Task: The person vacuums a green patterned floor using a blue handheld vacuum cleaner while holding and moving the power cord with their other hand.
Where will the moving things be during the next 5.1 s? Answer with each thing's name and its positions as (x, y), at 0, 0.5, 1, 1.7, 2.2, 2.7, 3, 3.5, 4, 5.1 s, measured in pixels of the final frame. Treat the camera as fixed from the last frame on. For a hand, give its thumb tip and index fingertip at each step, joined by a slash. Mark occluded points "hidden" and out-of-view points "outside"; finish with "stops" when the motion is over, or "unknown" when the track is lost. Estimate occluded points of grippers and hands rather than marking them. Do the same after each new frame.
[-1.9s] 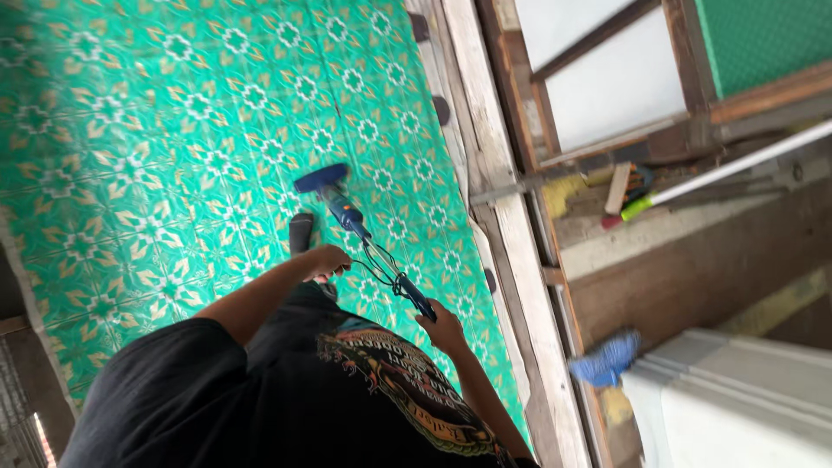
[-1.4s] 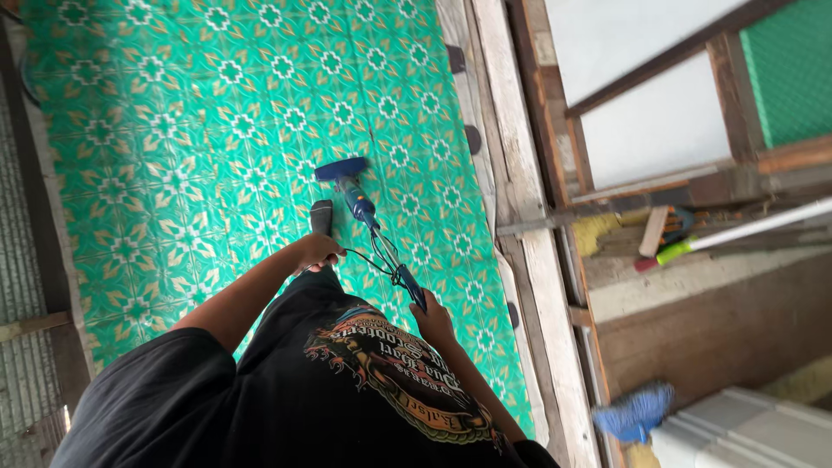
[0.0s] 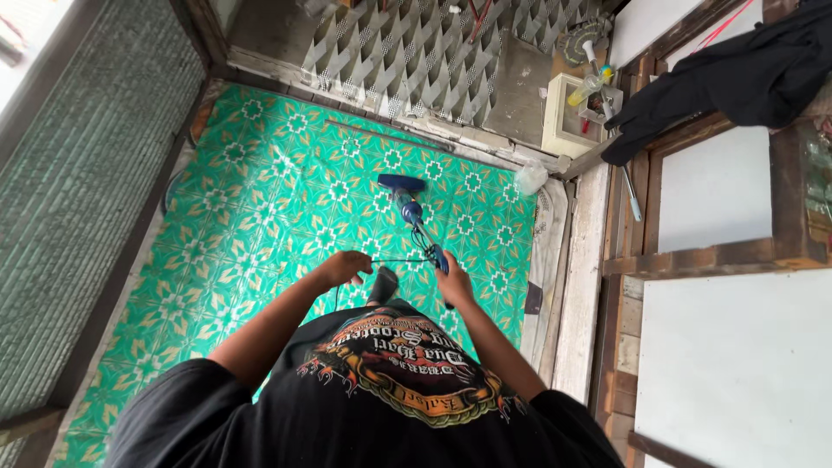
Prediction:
blue stick vacuum cleaner: (415, 220) (416, 217) (418, 229) (413, 248) (405, 264) (399, 273) (392, 287) (389, 312) (387, 345) (373, 268)
black power cord: (382, 261) (381, 259) (382, 274) (374, 294) (372, 313) (351, 324) (347, 341) (360, 376) (375, 399) (355, 320)
left hand: (366, 264)/(370, 262) (365, 258)/(368, 260) (368, 271)/(367, 277) (362, 290)/(359, 296) (362, 307)/(355, 317) (333, 320)/(334, 328) (331, 335)/(320, 349) (341, 373)/(343, 383) (367, 387)/(353, 401) (353, 317)/(347, 328)
right hand: (436, 273)/(446, 251) (432, 270)/(443, 246) (434, 300)/(446, 271) (423, 316)/(439, 286) (420, 334)/(433, 303) (407, 348)/(424, 317) (407, 365)/(405, 377) (410, 397)/(404, 409) (417, 433)/(410, 441) (400, 337)/(396, 347)

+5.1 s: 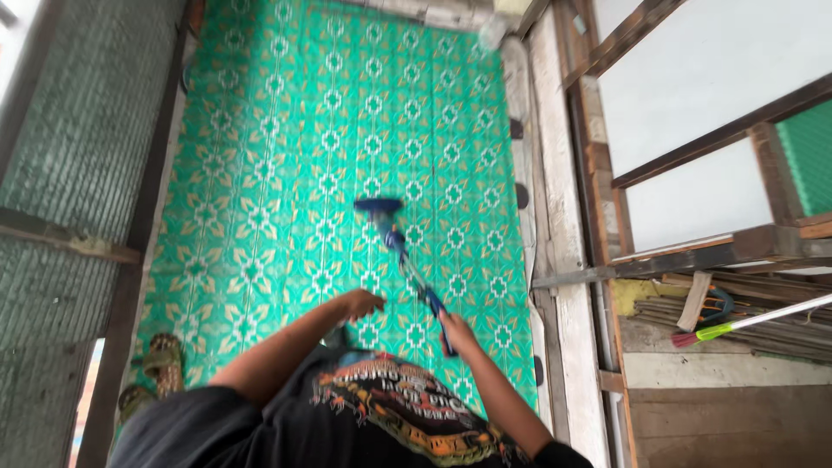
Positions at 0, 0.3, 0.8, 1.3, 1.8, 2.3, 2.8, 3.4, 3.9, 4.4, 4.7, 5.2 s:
blue stick vacuum cleaner: (398, 247) (397, 211) (399, 158) (387, 106) (370, 115) (366, 219) (386, 240) (385, 225) (379, 185) (384, 125) (367, 95) (353, 81)
black power cord: (390, 300) (393, 266) (382, 231) (402, 186) (398, 230) (380, 327) (379, 348) (371, 316) (407, 287) (419, 228) (391, 209) (402, 190)
left hand: (388, 297)/(384, 310) (386, 268)/(382, 281) (381, 224)/(379, 239) (412, 191)/(402, 188) (391, 206)/(396, 211) (384, 302)/(403, 265) (392, 350)/(396, 337) (387, 314)/(397, 302) (403, 244)/(409, 234) (402, 190)/(412, 177) (392, 162)/(399, 148) (393, 141)/(394, 133)
right hand: (439, 308)/(436, 318) (433, 269)/(430, 279) (428, 214)/(426, 223) (399, 163)/(409, 175) (395, 191)/(396, 190) (402, 309)/(398, 298) (400, 356)/(405, 356) (388, 312)/(396, 315) (402, 243)/(406, 250) (404, 184)/(408, 191) (391, 157)/(398, 165) (390, 143)/(398, 150)

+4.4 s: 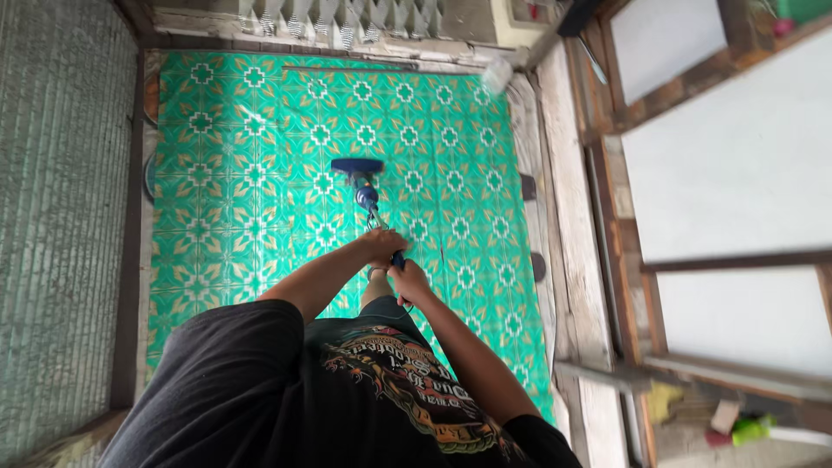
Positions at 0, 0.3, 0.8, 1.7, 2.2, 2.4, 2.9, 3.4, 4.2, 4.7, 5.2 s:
blue stick vacuum cleaner: (369, 204) (351, 172) (336, 160) (350, 229) (351, 252) (354, 261) (347, 311) (348, 279) (354, 180) (364, 136) (345, 127)
black power cord: (406, 308) (377, 289) (388, 270) (413, 324) (403, 361) (363, 283) (361, 342) (389, 401) (359, 197) (394, 187) (384, 172)
left hand: (388, 268)/(398, 254) (377, 238)/(384, 222) (378, 219)/(379, 210) (392, 274)/(394, 263) (388, 304)/(390, 296) (390, 323)/(394, 314) (384, 398)/(389, 383) (378, 347)/(384, 334) (375, 234)/(371, 199) (390, 198)/(402, 198) (375, 181)/(384, 185)
right hand: (390, 269)/(395, 274) (376, 239)/(384, 245) (376, 226)/(384, 230) (393, 282)/(399, 286) (387, 314)/(392, 319) (389, 336)/(394, 344) (382, 411)/(386, 411) (375, 360)/(381, 362) (378, 230)/(382, 238) (373, 145)/(379, 154) (366, 131)/(370, 142)

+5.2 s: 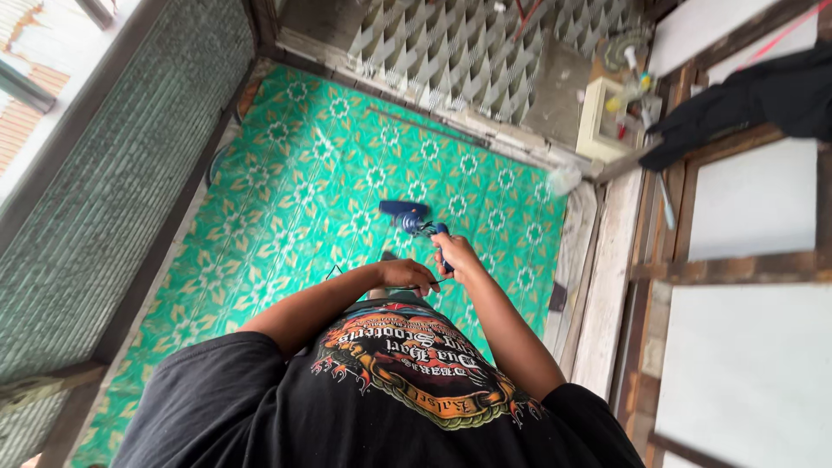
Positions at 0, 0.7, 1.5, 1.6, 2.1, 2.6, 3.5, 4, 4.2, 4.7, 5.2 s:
blue stick vacuum cleaner: (416, 226) (402, 220) (379, 288) (380, 288) (408, 259) (430, 233) (458, 192) (443, 214) (443, 217) (421, 240) (404, 247)
black power cord: (439, 281) (401, 311) (350, 324) (348, 316) (360, 295) (384, 270) (404, 248) (403, 260) (396, 266) (377, 283) (360, 292)
left hand: (428, 289)/(435, 292) (394, 307)/(395, 311) (335, 313)/(336, 320) (333, 312)/(336, 318) (342, 296)/(345, 300) (368, 270)/(370, 275) (386, 250)/(388, 255) (385, 257)/(384, 267) (379, 263)/(381, 271) (363, 275)/(362, 285) (348, 292)/(344, 301)
right hand: (434, 236)/(435, 246) (411, 281)/(412, 294) (387, 384)/(378, 400) (386, 377)/(377, 392) (404, 323)/(394, 337) (422, 285)/(421, 293) (453, 247)/(468, 232) (456, 272)/(466, 255) (454, 282)/(465, 266) (432, 307)/(443, 291) (411, 323)/(425, 307)

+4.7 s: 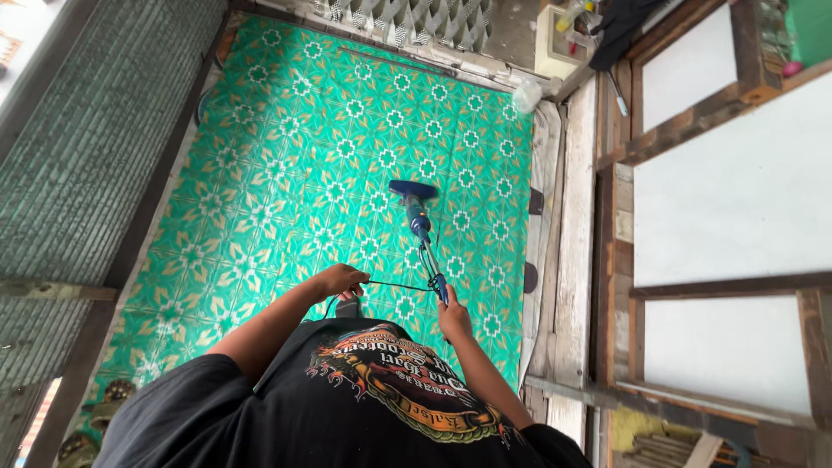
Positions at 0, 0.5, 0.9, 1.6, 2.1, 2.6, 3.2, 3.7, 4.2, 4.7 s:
blue stick vacuum cleaner: (422, 234) (406, 243) (390, 260) (403, 207) (411, 177) (404, 164) (398, 188) (400, 257) (404, 304) (387, 355)
black power cord: (382, 282) (365, 293) (356, 300) (377, 250) (385, 233) (383, 222) (386, 234) (378, 296) (366, 338) (340, 391)
left hand: (367, 276)/(366, 286) (352, 295)/(350, 304) (343, 292)/(337, 305) (362, 242)/(361, 255) (368, 233)/(369, 242) (366, 224)/(369, 234) (371, 229)/(372, 241) (366, 287)/(362, 298) (356, 324)/(350, 335) (335, 374)/(326, 382)
right hand: (441, 302)/(450, 284) (421, 319)/(432, 301) (407, 338)/(419, 320) (425, 275)/(435, 258) (435, 238)/(443, 221) (437, 220)/(443, 204) (440, 257)/(445, 238) (429, 342)/(440, 320) (416, 390)/(429, 372) (380, 452)/(401, 432)

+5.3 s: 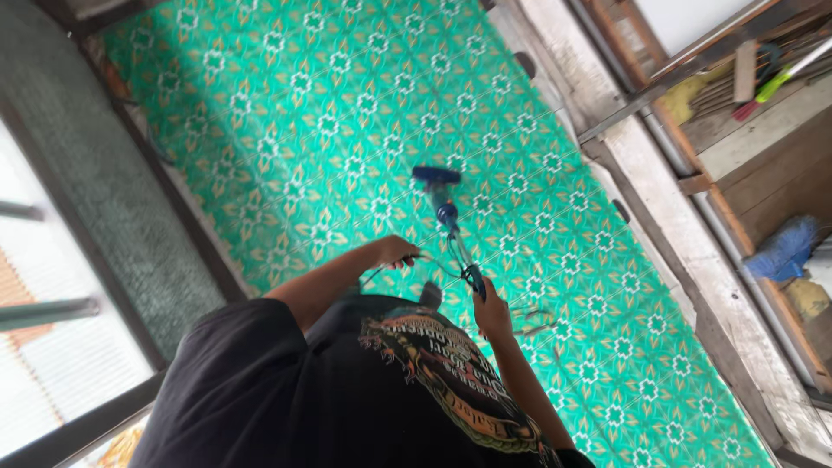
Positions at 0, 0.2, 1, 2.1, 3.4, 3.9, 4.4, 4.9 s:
blue stick vacuum cleaner: (450, 221) (452, 213) (499, 158) (517, 82) (522, 41) (511, 31) (480, 50) (456, 61)
black power cord: (430, 260) (415, 254) (454, 211) (495, 131) (495, 92) (490, 90) (463, 123) (439, 131)
left hand: (419, 250)/(415, 261) (402, 244)/(400, 258) (437, 210)/(434, 222) (482, 124)/(477, 142) (477, 93)/(483, 105) (472, 91)/(477, 104) (446, 122)/(451, 134) (425, 134)/(430, 143)
right hand: (475, 294)/(486, 273) (469, 284)/(480, 267) (514, 231)/(524, 216) (558, 159)/(563, 138) (552, 77)/(558, 52) (547, 85)/(551, 55) (513, 108)/(517, 74) (499, 124)/(500, 90)

